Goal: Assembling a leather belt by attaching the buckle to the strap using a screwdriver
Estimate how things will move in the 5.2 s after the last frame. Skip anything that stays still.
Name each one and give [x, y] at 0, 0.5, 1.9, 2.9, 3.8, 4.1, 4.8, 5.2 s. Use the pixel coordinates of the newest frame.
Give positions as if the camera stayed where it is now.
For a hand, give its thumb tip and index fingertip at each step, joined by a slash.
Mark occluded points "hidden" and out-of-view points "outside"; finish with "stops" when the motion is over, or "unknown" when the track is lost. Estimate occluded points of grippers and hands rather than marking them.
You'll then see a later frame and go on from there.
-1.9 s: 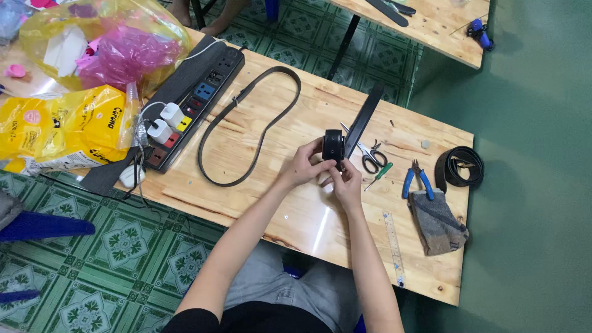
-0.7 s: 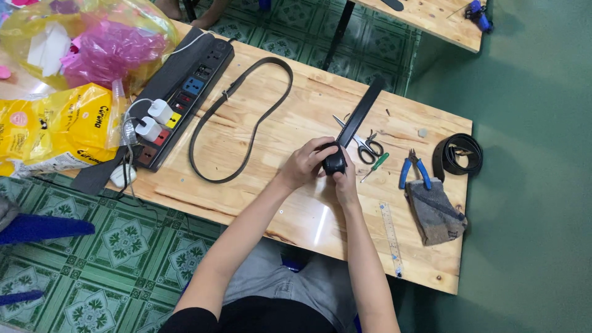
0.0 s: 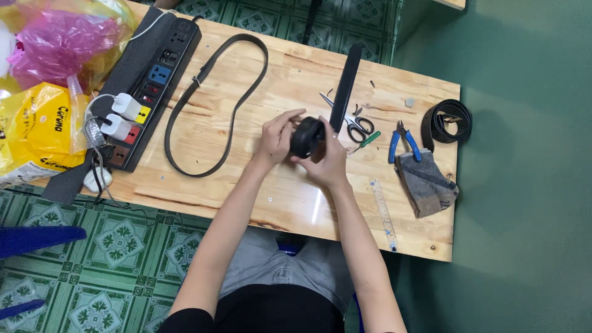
black leather belt: [309, 136] [302, 135] [292, 131] [291, 129] [290, 128] [290, 127] [277, 122] [279, 122]
left hand: [287, 120]/[306, 111] [308, 127]/[306, 120] [288, 113]/[292, 111] [299, 121]/[294, 109] [305, 126]/[289, 106] [306, 126]/[291, 106] [295, 118]/[276, 103] [288, 113]/[273, 102]
right hand: [289, 158]/[321, 115] [292, 152]/[312, 116] [294, 146]/[303, 125] [297, 144]/[303, 123] [300, 143]/[304, 123] [299, 143]/[304, 123] [296, 142]/[303, 125] [287, 139]/[299, 128]

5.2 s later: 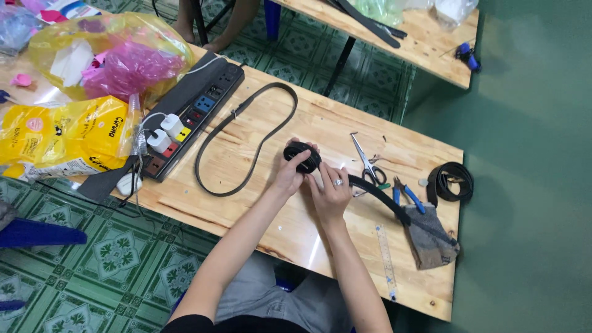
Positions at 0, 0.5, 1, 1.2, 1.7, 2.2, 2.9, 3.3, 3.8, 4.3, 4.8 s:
black leather belt: [302, 157] [316, 160] [307, 172] [308, 168] [310, 161] [322, 162] [313, 166] [309, 167] [308, 168] [304, 164] [303, 162]
left hand: [311, 151]/[299, 140] [319, 160]/[313, 143] [318, 172]/[322, 161] [318, 165]/[318, 157] [314, 150]/[313, 146] [311, 148]/[323, 141] [322, 161]/[323, 148] [322, 159]/[322, 149] [322, 161]/[318, 151] [319, 159]/[314, 147] [316, 153]/[314, 145]
right hand: [308, 173]/[320, 164] [325, 173]/[335, 165] [317, 181]/[323, 172] [317, 177]/[326, 168] [312, 174]/[331, 162] [306, 175]/[336, 158] [302, 183]/[328, 158] [298, 183]/[323, 159] [297, 184]/[321, 160] [296, 185]/[319, 159] [302, 182]/[318, 160]

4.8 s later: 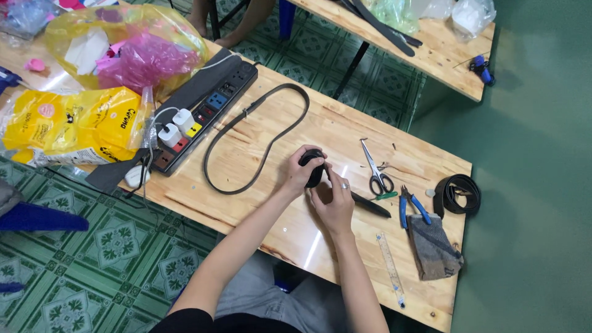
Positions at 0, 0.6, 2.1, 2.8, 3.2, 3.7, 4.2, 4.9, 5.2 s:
black leather belt: [314, 166] [314, 167] [330, 168] [336, 169] [335, 177] [330, 174] [333, 179] stops
left hand: [328, 159]/[325, 150] [323, 154]/[321, 149] [325, 182]/[330, 161] [344, 180]/[333, 155] [339, 182]/[328, 169] [342, 180]/[323, 162] [343, 192]/[330, 168] [337, 191]/[336, 173] [333, 183]/[340, 176]
right hand: [312, 187]/[329, 166] [311, 185]/[330, 164] [327, 191]/[348, 171] [340, 184]/[358, 171] [318, 188]/[356, 169] [329, 187]/[351, 171] [318, 197]/[350, 168] [316, 201]/[346, 167] [312, 204]/[338, 173]

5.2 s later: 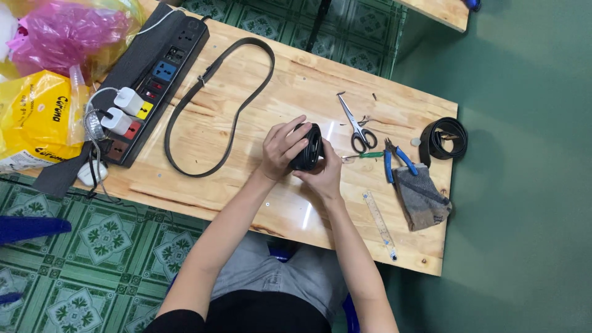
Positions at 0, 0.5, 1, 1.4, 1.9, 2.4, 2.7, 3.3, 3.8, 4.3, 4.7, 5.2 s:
black leather belt: [307, 146] [319, 136] [302, 141] [296, 140] [295, 140] [287, 134] [278, 129] [296, 134] [317, 146] [332, 151] [387, 221] [419, 252]
left hand: [306, 149]/[311, 141] [303, 126]/[308, 109] [303, 140]/[320, 115] [301, 139]/[318, 123] [303, 128]/[307, 118] [277, 119]/[296, 113] [261, 113]/[286, 108] [289, 120]/[301, 118] [310, 139]/[317, 125] [312, 132]/[325, 125] [420, 142]/[418, 138] [446, 132]/[436, 121]
right hand: [290, 174]/[313, 135] [300, 153]/[333, 128] [298, 153]/[320, 126] [293, 155]/[315, 127] [292, 155]/[312, 129] [289, 155]/[327, 133] [278, 170]/[283, 149] [285, 156]/[316, 131] [301, 152]/[335, 126] [322, 156]/[347, 133] [370, 241]/[394, 199] [409, 261]/[428, 237]

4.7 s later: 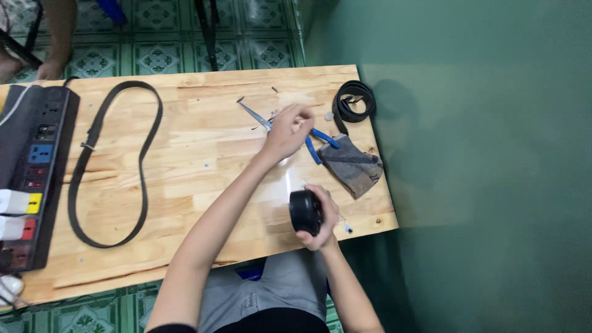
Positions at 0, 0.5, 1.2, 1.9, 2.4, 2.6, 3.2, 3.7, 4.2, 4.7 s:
black leather belt: [306, 212] [353, 223] [352, 138] [346, 105] [344, 105] [343, 105] [343, 107] [332, 109] [327, 111] [335, 117]
black leather belt with double-prong buckle: [354, 102] [356, 101] [242, 126] [195, 168] [194, 167] [192, 168] [192, 169] [193, 166] [193, 165] [193, 155]
left hand: [316, 122]/[314, 118] [350, 98]/[339, 90] [219, 122]/[220, 113] [172, 162]/[174, 150] [171, 161]/[174, 151] [169, 161]/[172, 151] [169, 161]/[173, 152] [172, 159]/[174, 150] [173, 159]/[175, 150] [170, 151]/[171, 140]
right hand: [295, 238]/[308, 187] [342, 238]/[357, 206] [340, 146]/[368, 124] [338, 115]/[361, 95] [337, 113]/[359, 93] [337, 113]/[359, 93] [337, 115]/[360, 87] [328, 117]/[340, 93] [318, 116]/[327, 94] [240, 138]/[234, 108]

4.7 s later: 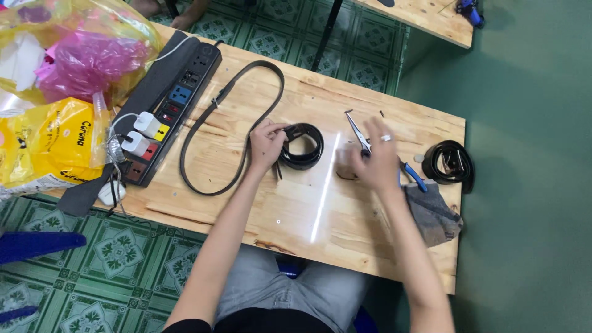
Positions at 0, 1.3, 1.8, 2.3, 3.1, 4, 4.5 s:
black leather belt with double-prong buckle: [301, 146] [301, 143] [308, 145] [312, 146] [318, 145] [313, 141] [310, 140]
left hand: [284, 135]/[289, 125] [300, 137]/[298, 134] [316, 148]/[311, 114] [318, 147]/[310, 119] [322, 155]/[305, 117] [310, 138]/[314, 129] [320, 147]/[321, 131]
right hand: [354, 149]/[365, 122] [304, 169]/[318, 142] [310, 164]/[320, 155] [330, 157]/[340, 141] [323, 158]/[340, 159] [327, 158]/[326, 150] [380, 179]/[376, 173]

